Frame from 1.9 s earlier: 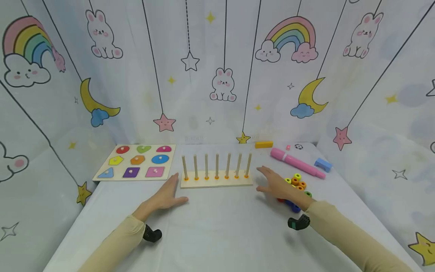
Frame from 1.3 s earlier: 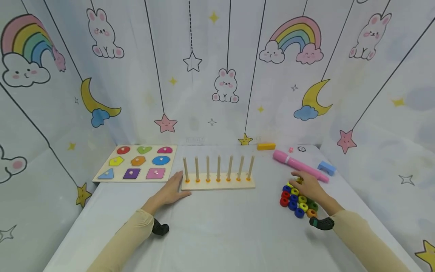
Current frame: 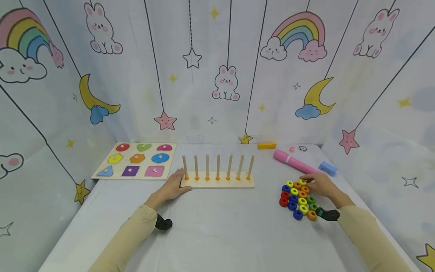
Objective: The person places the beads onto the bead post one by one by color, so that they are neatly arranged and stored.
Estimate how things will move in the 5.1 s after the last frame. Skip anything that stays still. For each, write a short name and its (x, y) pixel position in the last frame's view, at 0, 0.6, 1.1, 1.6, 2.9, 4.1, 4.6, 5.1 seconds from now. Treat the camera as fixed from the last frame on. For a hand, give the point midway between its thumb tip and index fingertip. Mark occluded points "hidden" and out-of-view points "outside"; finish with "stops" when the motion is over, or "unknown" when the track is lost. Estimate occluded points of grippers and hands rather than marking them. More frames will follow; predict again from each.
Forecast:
yellow bead: (302, 182) (290, 161) (242, 139) (199, 145) (187, 176) stops
yellow bead: (290, 184) (290, 184) (290, 184) (290, 184) (290, 184) (290, 184) (288, 180) (279, 155)
right hand: (305, 182) (292, 162) (242, 139) (198, 146) (231, 138) (293, 180) (290, 179) (280, 153)

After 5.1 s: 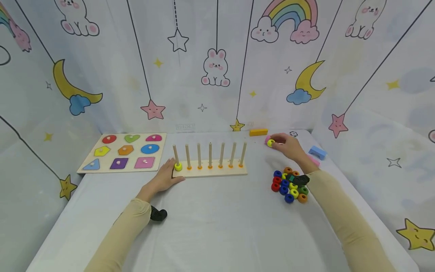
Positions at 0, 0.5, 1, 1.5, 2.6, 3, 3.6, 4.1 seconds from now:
yellow bead: (271, 143) (234, 124) (190, 133) (173, 144) (178, 164) stops
right hand: (272, 141) (236, 122) (190, 131) (172, 142) (176, 137) (221, 125) (281, 142) (289, 165)

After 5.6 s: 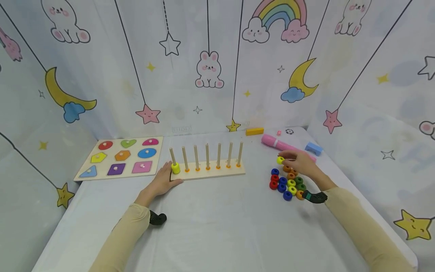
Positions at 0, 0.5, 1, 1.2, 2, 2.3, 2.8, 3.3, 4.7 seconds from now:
yellow bead: (280, 159) (251, 131) (207, 130) (193, 134) (169, 146) (170, 149) (174, 163) stops
right hand: (282, 159) (253, 129) (208, 129) (193, 133) (168, 146) (168, 146) (192, 134) (238, 130) (297, 178)

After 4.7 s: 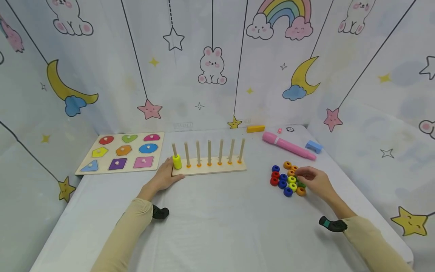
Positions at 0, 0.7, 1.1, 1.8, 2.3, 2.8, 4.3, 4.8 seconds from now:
yellow bead: (292, 179) (291, 179) (292, 173) (270, 142) (241, 126) (195, 131) (175, 154) (175, 154)
right hand: (299, 175) (293, 179) (294, 172) (271, 140) (242, 125) (195, 129) (210, 124) (261, 132)

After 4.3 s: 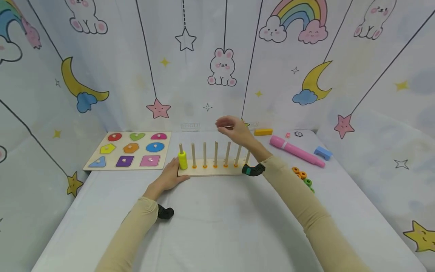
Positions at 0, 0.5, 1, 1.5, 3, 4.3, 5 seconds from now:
yellow bead: (300, 194) (300, 194) (300, 194) (300, 194) (294, 168) (193, 135) (181, 150)
right hand: (218, 126) (270, 135) (303, 153) (301, 178) (295, 167) (192, 133) (179, 139)

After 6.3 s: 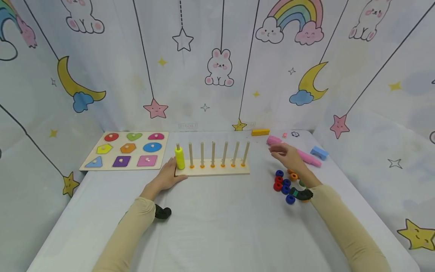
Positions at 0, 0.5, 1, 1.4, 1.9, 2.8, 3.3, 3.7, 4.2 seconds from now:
blue bead: (279, 174) (279, 173) (278, 173) (278, 165) (256, 134) (190, 142) (191, 146) (192, 165) (192, 165)
right hand: (272, 150) (280, 171) (279, 172) (278, 163) (255, 131) (188, 140) (187, 140) (204, 134) (241, 134)

